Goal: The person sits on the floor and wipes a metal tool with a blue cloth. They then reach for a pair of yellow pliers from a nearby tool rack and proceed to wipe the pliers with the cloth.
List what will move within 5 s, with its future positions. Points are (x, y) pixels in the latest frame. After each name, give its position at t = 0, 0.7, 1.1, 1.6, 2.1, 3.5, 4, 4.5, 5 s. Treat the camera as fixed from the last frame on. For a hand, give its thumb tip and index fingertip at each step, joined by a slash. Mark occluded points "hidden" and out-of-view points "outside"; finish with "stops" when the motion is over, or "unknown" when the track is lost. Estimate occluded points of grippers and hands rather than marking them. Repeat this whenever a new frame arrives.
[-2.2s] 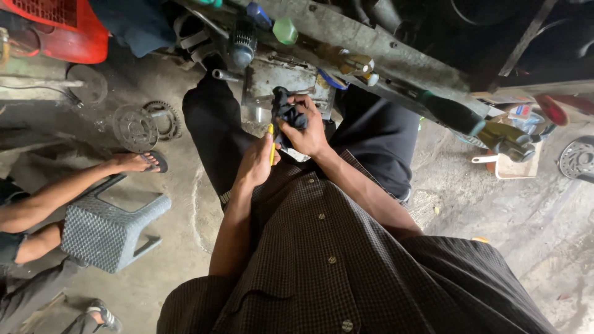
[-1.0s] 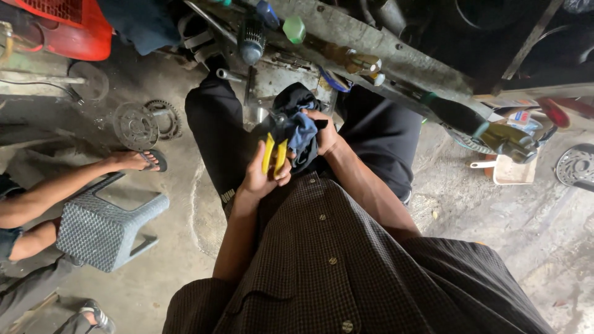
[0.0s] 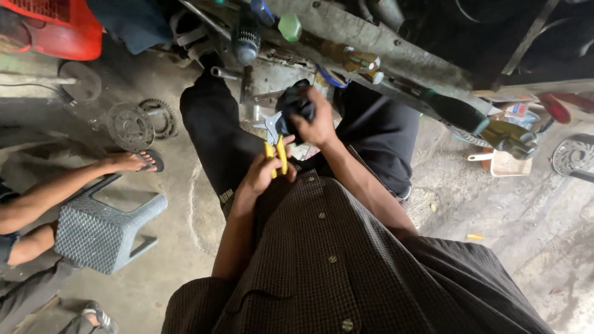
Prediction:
yellow-handled pliers: (275, 143) (285, 103) (289, 95) (280, 102) (281, 95) (278, 98) (282, 102) (284, 102) (285, 110)
dark blue cloth: (296, 108) (324, 104) (326, 96) (289, 86) (304, 80) (316, 83) (289, 96) (292, 89) (284, 77)
left hand: (280, 161)/(291, 148) (280, 118)/(287, 108) (282, 118)/(294, 107) (281, 119)/(285, 115) (279, 119)/(294, 98) (272, 117)/(288, 96) (282, 114)/(285, 117) (283, 114)/(276, 124) (285, 117)/(296, 111)
right hand: (292, 116)/(295, 97) (326, 96)/(331, 91) (330, 88)/(333, 81) (290, 88)/(311, 60) (302, 85)/(307, 71) (306, 79)/(313, 67) (282, 102)/(287, 90) (294, 83)/(304, 80) (283, 94)/(283, 69)

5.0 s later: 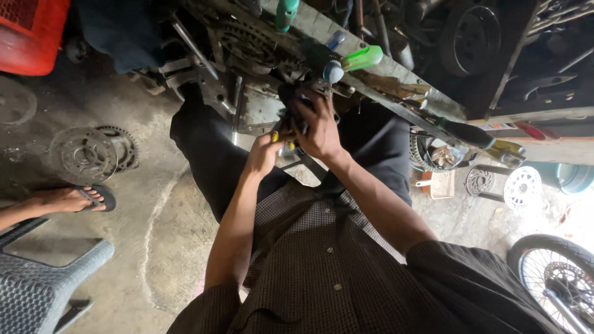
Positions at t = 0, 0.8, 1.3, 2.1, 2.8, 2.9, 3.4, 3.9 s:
yellow-handled pliers: (281, 136) (270, 124) (271, 138) (267, 116) (263, 123) (264, 124) (276, 122) (277, 130)
dark blue cloth: (299, 104) (310, 111) (281, 127) (328, 122) (283, 134) (284, 135) (295, 150) (294, 159)
left hand: (281, 142)/(291, 137) (271, 137)/(270, 125) (279, 145)/(274, 134) (264, 129)/(268, 129) (266, 132)/(270, 129) (267, 130)/(268, 133) (271, 128)/(275, 129) (276, 134)/(279, 136)
right hand: (296, 119)/(298, 97) (317, 111)/(322, 97) (289, 134)/(287, 117) (356, 117)/(345, 110) (287, 138)/(287, 121) (284, 142)/(287, 121) (293, 143)/(286, 142) (300, 146)/(285, 150)

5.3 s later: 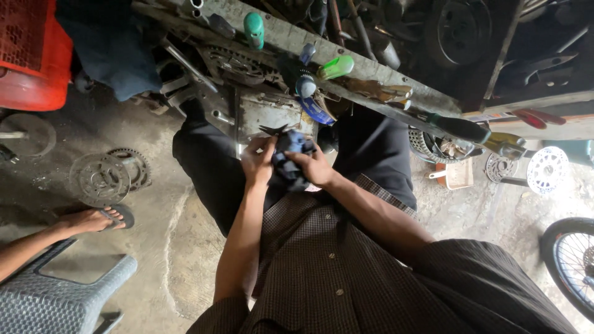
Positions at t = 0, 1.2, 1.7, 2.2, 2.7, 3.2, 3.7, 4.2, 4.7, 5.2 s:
yellow-handled pliers: (276, 133) (267, 133) (260, 134) (260, 140) (258, 139) (271, 127) (252, 143) (260, 120) (264, 132) (273, 147)
dark blue cloth: (292, 156) (301, 170) (293, 165) (304, 162) (293, 166) (292, 154) (313, 136) (289, 148) (317, 126) (286, 128)
left hand: (274, 138)/(273, 140) (262, 133)/(262, 144) (248, 132)/(255, 138) (240, 131)/(248, 132) (247, 130)/(257, 130) (269, 135)/(278, 135) (243, 139)/(254, 138) (262, 138)/(279, 131) (258, 139)/(267, 147) (268, 145)/(277, 158)
right hand: (290, 154)/(291, 140) (306, 160)/(294, 165) (307, 178)/(297, 159) (309, 152)/(302, 146) (291, 166)/(285, 161) (288, 163)/(287, 151) (325, 128)/(310, 131) (298, 141)/(297, 117) (329, 118)/(331, 106) (284, 152)/(294, 111)

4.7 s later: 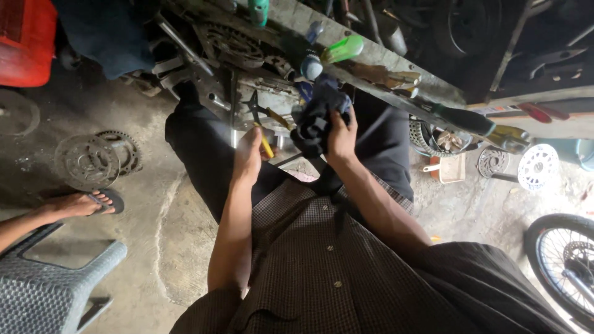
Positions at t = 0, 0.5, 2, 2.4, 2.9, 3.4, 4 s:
yellow-handled pliers: (264, 121) (272, 136) (279, 132) (284, 139) (285, 136) (286, 133) (275, 119)
dark blue cloth: (318, 117) (287, 118) (302, 126) (314, 139) (319, 150) (314, 137) (302, 124)
left hand: (257, 127)/(266, 136) (268, 134)/(276, 148) (276, 135)/(280, 139) (283, 140)/(284, 150) (285, 146)/(281, 143) (286, 136)/(284, 139) (262, 127)/(266, 129)
right hand: (331, 109)/(334, 96) (283, 142)/(295, 100) (302, 136)/(301, 126) (317, 135)/(309, 128) (323, 149)/(309, 131) (317, 133)/(311, 125) (304, 132)/(297, 125)

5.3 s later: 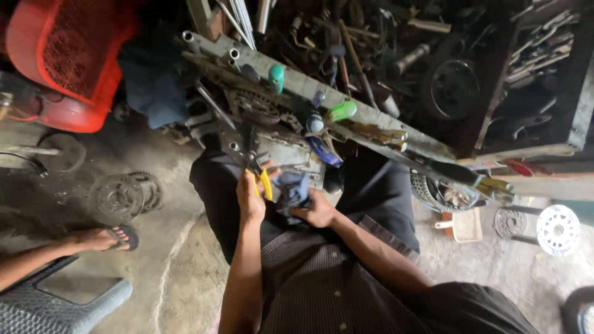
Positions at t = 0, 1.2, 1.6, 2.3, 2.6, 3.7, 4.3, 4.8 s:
yellow-handled pliers: (257, 174) (273, 183) (279, 190) (279, 195) (284, 196) (282, 216) (275, 198) (286, 200)
dark blue cloth: (292, 193) (334, 158) (310, 154) (308, 155) (303, 167) (284, 181) (306, 156) (296, 164)
left hand: (246, 173)/(260, 161) (259, 182)/(272, 187) (265, 189)/(275, 194) (265, 190)/(280, 198) (294, 213)/(289, 211) (272, 197)/(283, 211) (260, 201)/(280, 209) (282, 203)/(285, 210)
right hand: (294, 206)/(292, 191) (323, 155)/(324, 148) (303, 169)/(308, 150) (303, 159)/(305, 147) (310, 164)/(301, 159) (296, 179)/(291, 167) (301, 165)/(304, 148) (301, 167)/(296, 155)

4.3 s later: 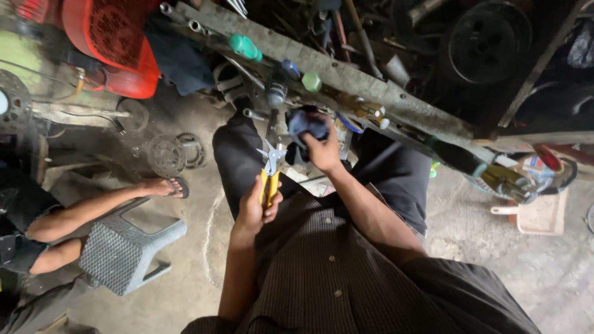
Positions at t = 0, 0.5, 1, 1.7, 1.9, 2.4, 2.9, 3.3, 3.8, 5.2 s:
yellow-handled pliers: (271, 173) (280, 176) (278, 168) (284, 170) (283, 173) (269, 167) (270, 162) (276, 162) (286, 186) (271, 166)
dark blue cloth: (305, 131) (300, 138) (301, 133) (292, 135) (299, 143) (290, 141) (305, 142) (295, 145) (284, 159) (287, 141)
left hand: (255, 176)/(277, 184) (273, 179)/(281, 185) (265, 168)/(281, 178) (274, 163)/(288, 176) (274, 165)/(289, 177) (259, 163)/(279, 176) (260, 164)/(281, 166) (273, 167)/(272, 156) (268, 164)/(270, 163) (272, 172)/(266, 165)
right hand: (300, 140)/(303, 122) (304, 142)/(302, 129) (303, 148)/(304, 126) (291, 153)/(295, 135) (296, 152)/(300, 132) (288, 152)/(299, 126) (305, 135)/(300, 132) (283, 162)/(282, 146) (288, 179)/(283, 155) (287, 151)/(290, 135)

